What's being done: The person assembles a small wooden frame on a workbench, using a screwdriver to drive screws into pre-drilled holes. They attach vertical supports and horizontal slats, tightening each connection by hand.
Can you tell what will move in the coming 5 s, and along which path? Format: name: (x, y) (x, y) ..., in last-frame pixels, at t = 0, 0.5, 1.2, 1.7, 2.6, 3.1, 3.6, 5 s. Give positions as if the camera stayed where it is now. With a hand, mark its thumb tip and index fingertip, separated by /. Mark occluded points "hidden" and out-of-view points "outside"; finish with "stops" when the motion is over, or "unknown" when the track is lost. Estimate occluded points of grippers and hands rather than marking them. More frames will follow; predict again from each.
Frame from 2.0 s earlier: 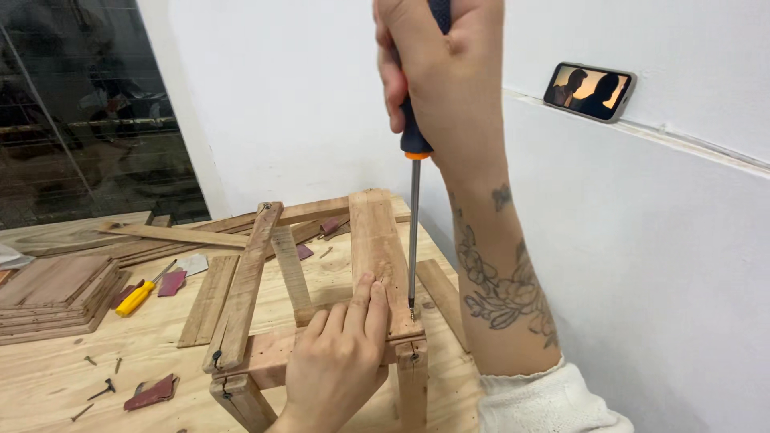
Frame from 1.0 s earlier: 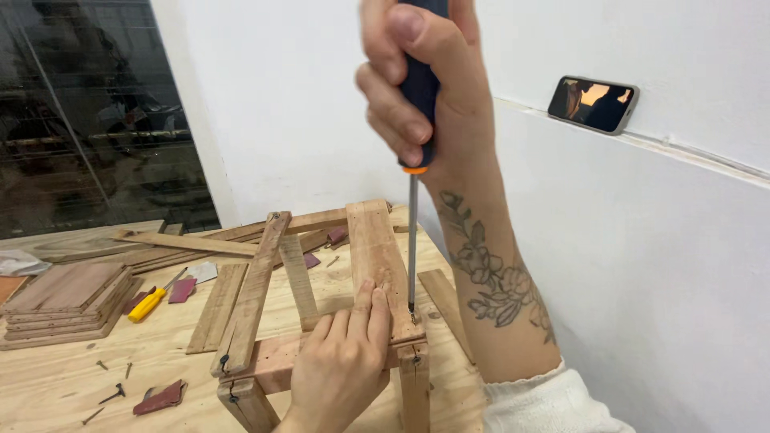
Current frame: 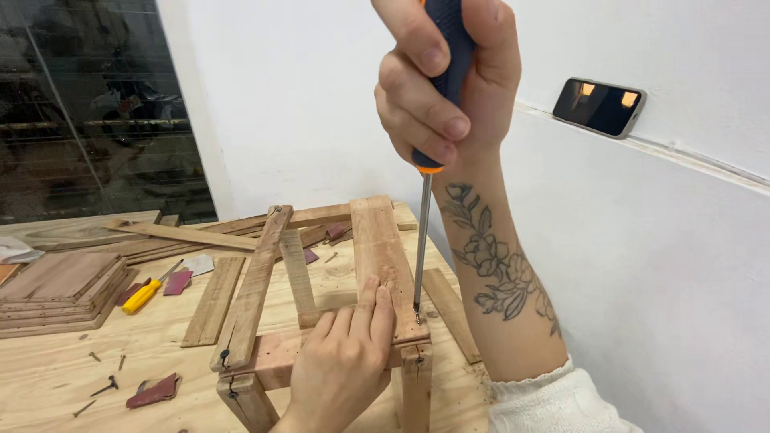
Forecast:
navy and orange screwdriver: (430, 147) (421, 157) (367, 152) (385, 154) (404, 148) (393, 149) (397, 144) (349, 160)
right hand: (479, 4)/(438, 34) (446, 23)/(424, 58) (268, 50)/(272, 9) (317, 15)/(311, 28) (350, 22)/(361, 10) (411, 17)/(402, 19) (328, 32)/outside (295, 26)/(261, 31)

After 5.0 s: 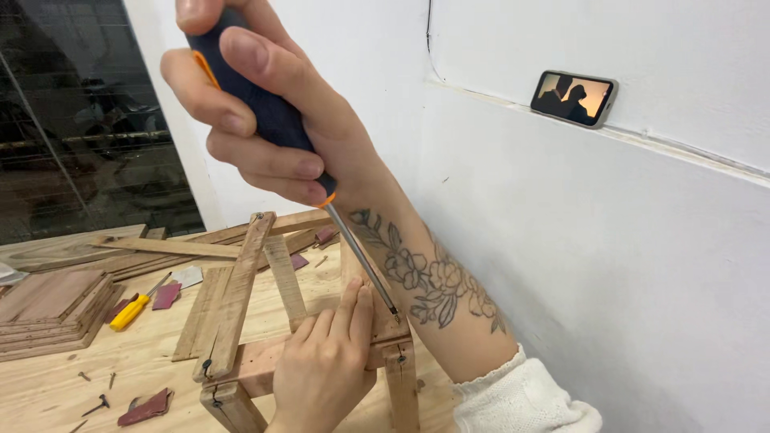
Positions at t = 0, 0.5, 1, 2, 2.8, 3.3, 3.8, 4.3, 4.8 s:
navy and orange screwdriver: (301, 166) (320, 154) (292, 168) (290, 166) (337, 151) (292, 170) (334, 157) (276, 197) (289, 176)
left hand: (353, 335)/(362, 292) (352, 338)/(361, 292) (350, 341)/(362, 290) (351, 339)/(361, 290) (354, 328)/(364, 291) (352, 327)/(362, 293) (357, 320)/(362, 291) (362, 330)/(362, 292) (352, 337)/(357, 290)
right hand: (232, 39)/(199, 45) (241, 42)/(233, 28) (242, 70)/(189, 27) (212, 75)/(151, 35) (287, 68)/outside (170, 124)/(161, 41) (284, 47)/outside (235, 159)/(141, 84) (198, 135)/(183, 39)

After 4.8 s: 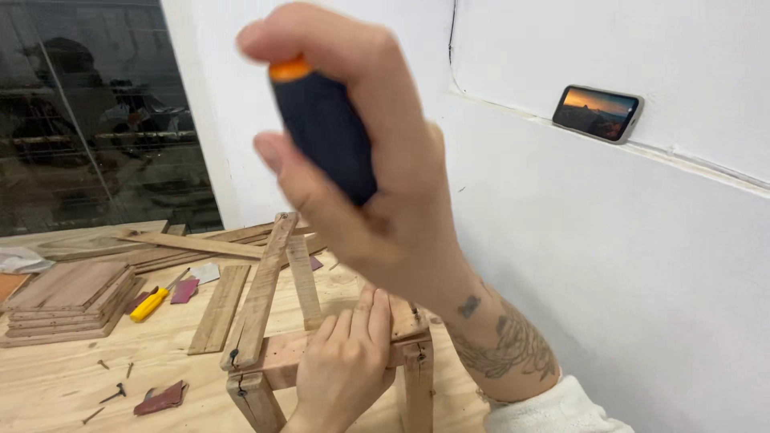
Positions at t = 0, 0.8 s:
navy and orange screwdriver: (345, 174) (493, 152)
left hand: (371, 338)/(378, 292) (332, 346)/(334, 320)
right hand: (269, 134)/(266, 47) (551, 43)/(563, 4)

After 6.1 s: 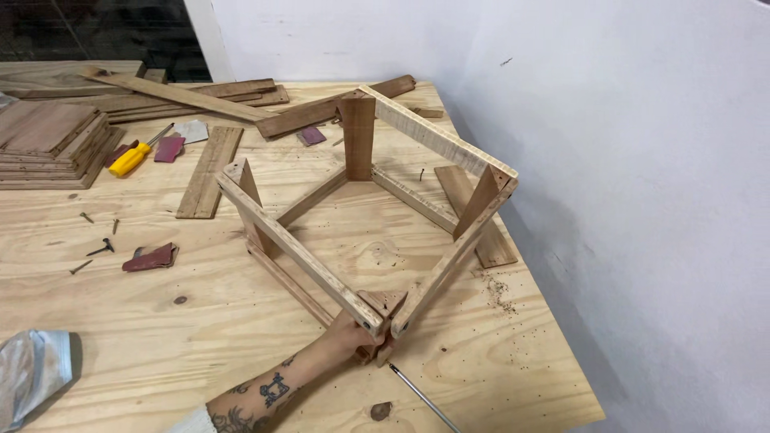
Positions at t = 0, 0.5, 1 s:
wooden frame: (367, 229) (377, 240) (379, 245)
left hand: (387, 340)/(391, 339) (404, 361)/(415, 365) (406, 362)/(419, 368)

